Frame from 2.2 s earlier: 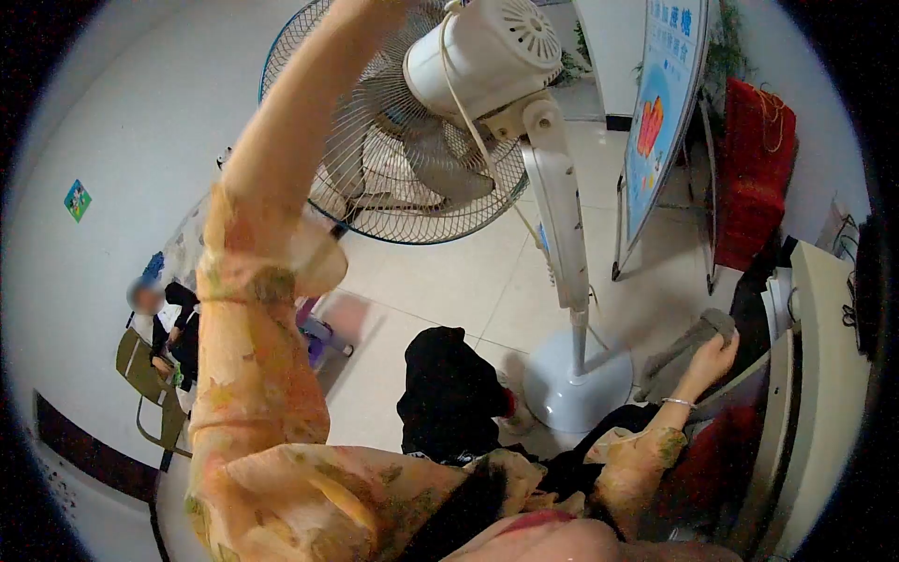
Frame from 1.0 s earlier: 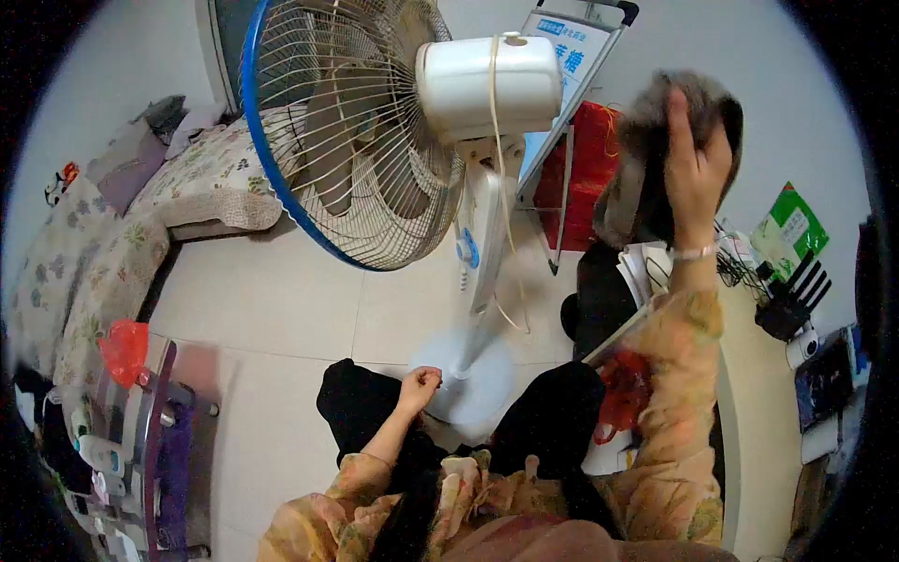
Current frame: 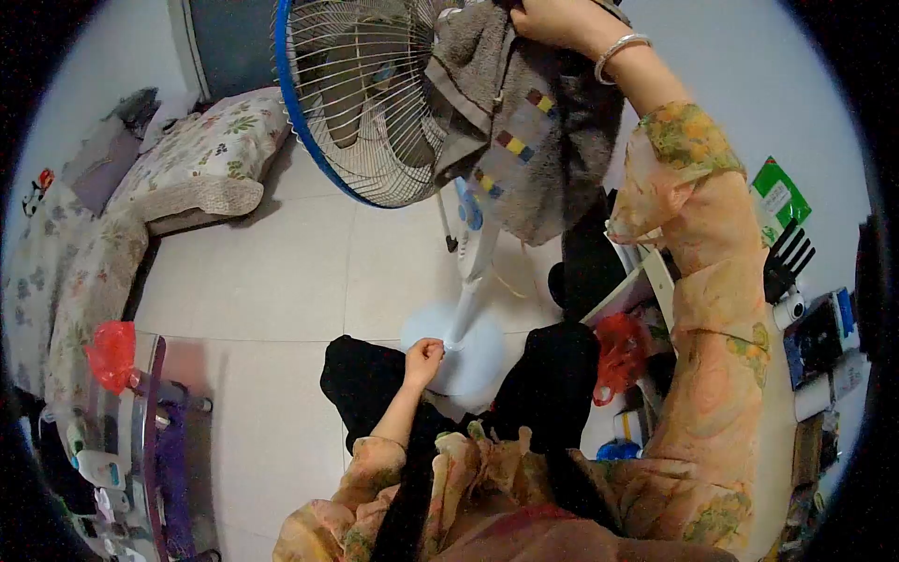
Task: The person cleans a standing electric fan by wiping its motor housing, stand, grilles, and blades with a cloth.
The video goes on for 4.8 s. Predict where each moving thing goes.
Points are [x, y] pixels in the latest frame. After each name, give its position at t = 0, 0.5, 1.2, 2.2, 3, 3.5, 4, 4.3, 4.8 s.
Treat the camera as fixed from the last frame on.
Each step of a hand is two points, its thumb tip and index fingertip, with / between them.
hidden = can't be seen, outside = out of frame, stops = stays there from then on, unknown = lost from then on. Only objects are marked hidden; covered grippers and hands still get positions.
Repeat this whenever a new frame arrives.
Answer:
gray cleaning cloth: [525, 119] [540, 97] [550, 302] [439, 310] [466, 156] [384, 267] [485, 207] [464, 162] [440, 256]
white standing fan with blue rim: [421, 91] [421, 91] [421, 91] [421, 91] [416, 120] [423, 126] [412, 119] [419, 124] [439, 118]
left hand: [439, 347]/[440, 344] [436, 348]/[437, 345] [518, 347]/[508, 319] [420, 261]/[429, 260] [368, 157]/[312, 126] [383, 148]/[333, 135] [408, 152]/[347, 135] [412, 161]/[347, 146] [406, 156]/[342, 142]
right hand: [526, 7]/[527, 4] [573, 27]/[554, 3] [565, 276]/[560, 262] [463, 326]/[450, 311] [436, 192]/[467, 144] [386, 288]/[382, 276] [472, 142]/[476, 107] [441, 192]/[466, 158] [433, 261]/[441, 245]

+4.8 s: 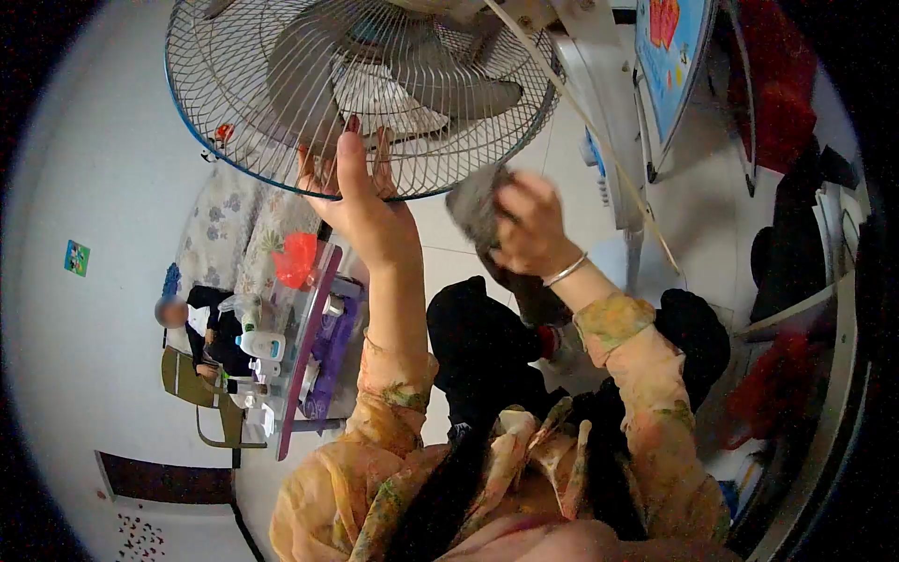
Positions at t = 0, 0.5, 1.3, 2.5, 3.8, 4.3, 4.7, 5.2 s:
gray cleaning cloth: [487, 222] [520, 134] [527, 148] [341, 163] [223, 169] [295, 188] [381, 101] outside
white standing fan with blue rim: [414, 56] [413, 69] [393, 64] [386, 25] [404, 12] [415, 2] outside outside
left hand: [344, 138]/[310, 133] [351, 142]/[311, 141] [348, 156]/[303, 154] [370, 145]/[286, 152] [372, 152]/[285, 149] [374, 162]/[284, 157] [359, 152]/[284, 156] [444, 335]/[276, 209]
right hand: [485, 225]/[481, 209] [495, 170]/[517, 121] [509, 181]/[517, 139] [309, 79]/[252, 40] [140, 98]/[114, 84] [165, 61]/[140, 45] [295, 2]/outside unknown

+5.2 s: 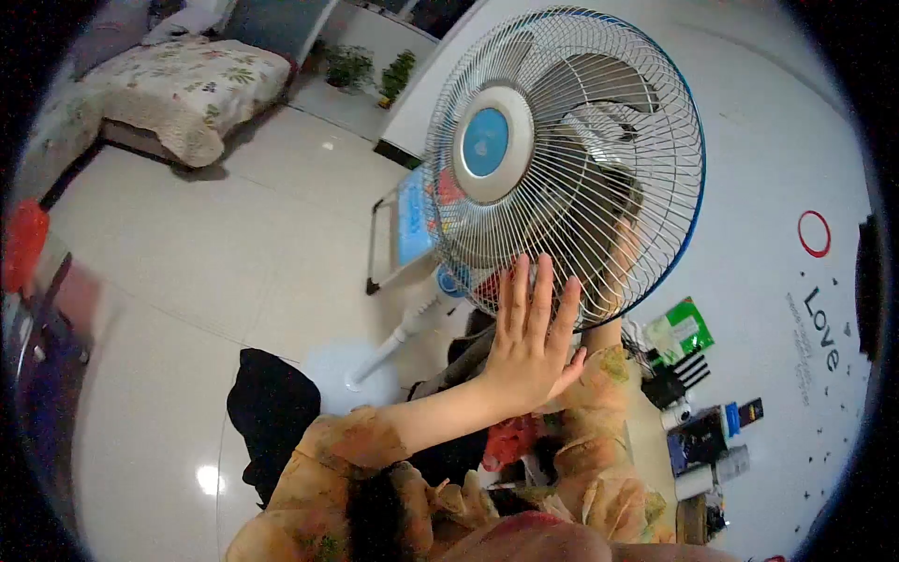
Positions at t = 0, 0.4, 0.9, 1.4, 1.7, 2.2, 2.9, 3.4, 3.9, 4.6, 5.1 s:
gray cleaning cloth: [583, 232] [586, 244] [563, 225] [634, 196] [599, 249] [540, 209] [561, 208] [555, 212] [540, 195] [549, 205] [543, 211]
white standing fan with blue rim: [548, 176] [560, 182] [545, 173] [530, 149] [466, 113] [451, 118] [453, 111] [474, 126] [464, 121] [496, 135] [507, 143]
left hand: [580, 349]/[569, 275] [577, 366]/[584, 293] [334, 225]/[420, 188] [604, 281]/[597, 141] [570, 204]/[524, 68] [515, 181]/[481, 62] [531, 195]/[501, 81] [539, 193]/[510, 84] [542, 197]/[510, 82] [562, 204]/[516, 84] unknown
right hand: [618, 220]/[616, 199] [615, 226]/[610, 210] [599, 221]/[593, 206] [610, 218]/[643, 180] [632, 185]/[656, 142] [580, 138]/[599, 98] [624, 82]/[634, 52] [598, 141]/[606, 117] [612, 34]/[608, 25] [617, 90]/[609, 82] unknown

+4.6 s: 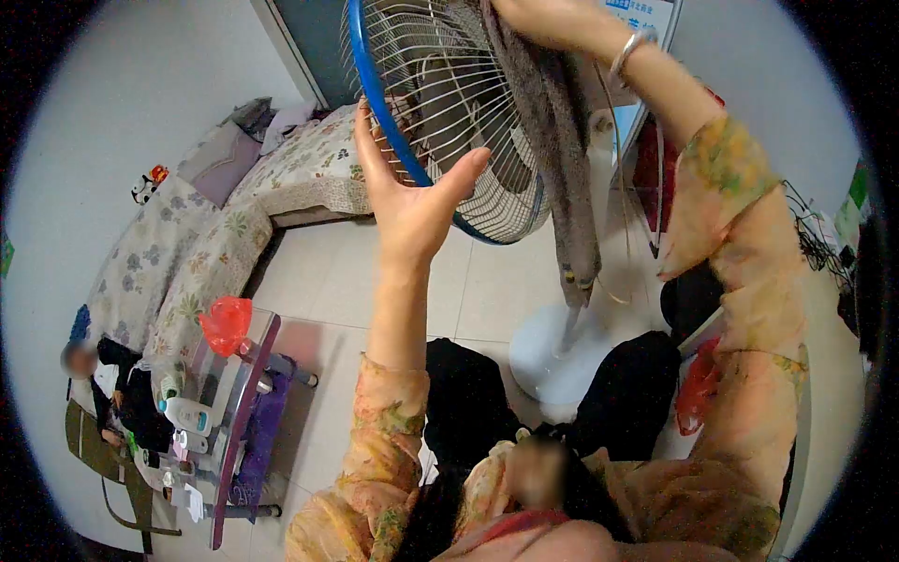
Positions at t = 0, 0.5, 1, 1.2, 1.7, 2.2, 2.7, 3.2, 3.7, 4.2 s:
gray cleaning cloth: [555, 133] [562, 139] [569, 145] [571, 147] [573, 218] [585, 240] [540, 187] [573, 180] [573, 179] [584, 343]
white standing fan with blue rim: [485, 98] [487, 101] [490, 105] [491, 106] [486, 93] [491, 96] [508, 99] [507, 102] [508, 102] [512, 108]

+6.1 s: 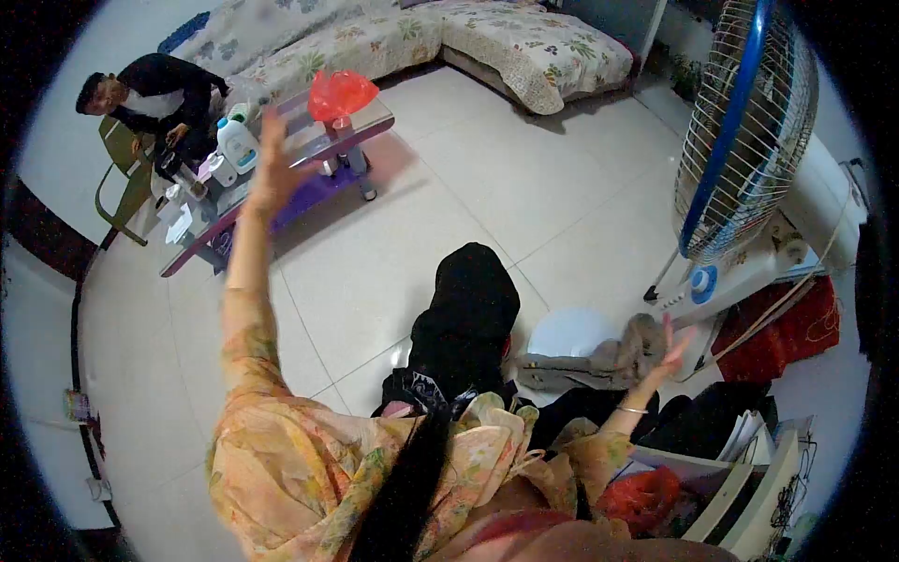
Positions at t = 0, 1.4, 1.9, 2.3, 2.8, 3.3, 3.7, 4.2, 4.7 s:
gray cleaning cloth: [604, 358] [661, 376] [742, 355] [714, 357] [615, 365] [604, 379] [612, 385] [634, 385] [629, 399]
left hand: [314, 169]/[279, 112] [331, 97]/[315, 45] unknown
right hand: [679, 352]/[673, 320] [698, 381]/[698, 353] [769, 295]/[836, 307] [733, 328]/[781, 323] [649, 344]/[665, 334] [646, 351]/[657, 337] [641, 348]/[656, 337] [690, 387]/[685, 353] [687, 378]/[683, 354]

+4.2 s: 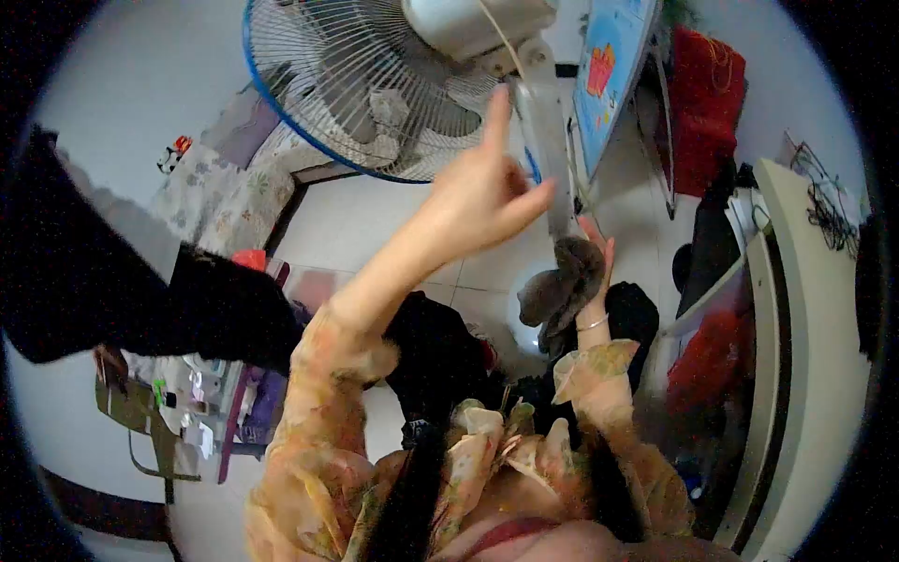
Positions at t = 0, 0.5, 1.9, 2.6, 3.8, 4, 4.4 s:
gray cleaning cloth: [562, 284] [563, 297] [515, 206] [358, 99] [513, 217] [472, 155] [496, 209]
white standing fan with blue rim: [414, 63] [414, 63] [391, 35] [379, 37] [426, 32] [417, 33] [410, 45]
left hand: [542, 202]/[500, 112] [493, 292]/[561, 262] [314, 26]/[292, 25] [304, 33]/[285, 24] [331, 12]/[318, 11] [335, 13]/[320, 12] [328, 25]/[316, 22]
right hand: [608, 239]/[579, 222] [592, 237]/[572, 224] [537, 128]/[538, 119] outside [496, 132]/[481, 108] [441, 65]/[420, 34] [486, 140]/[468, 112]

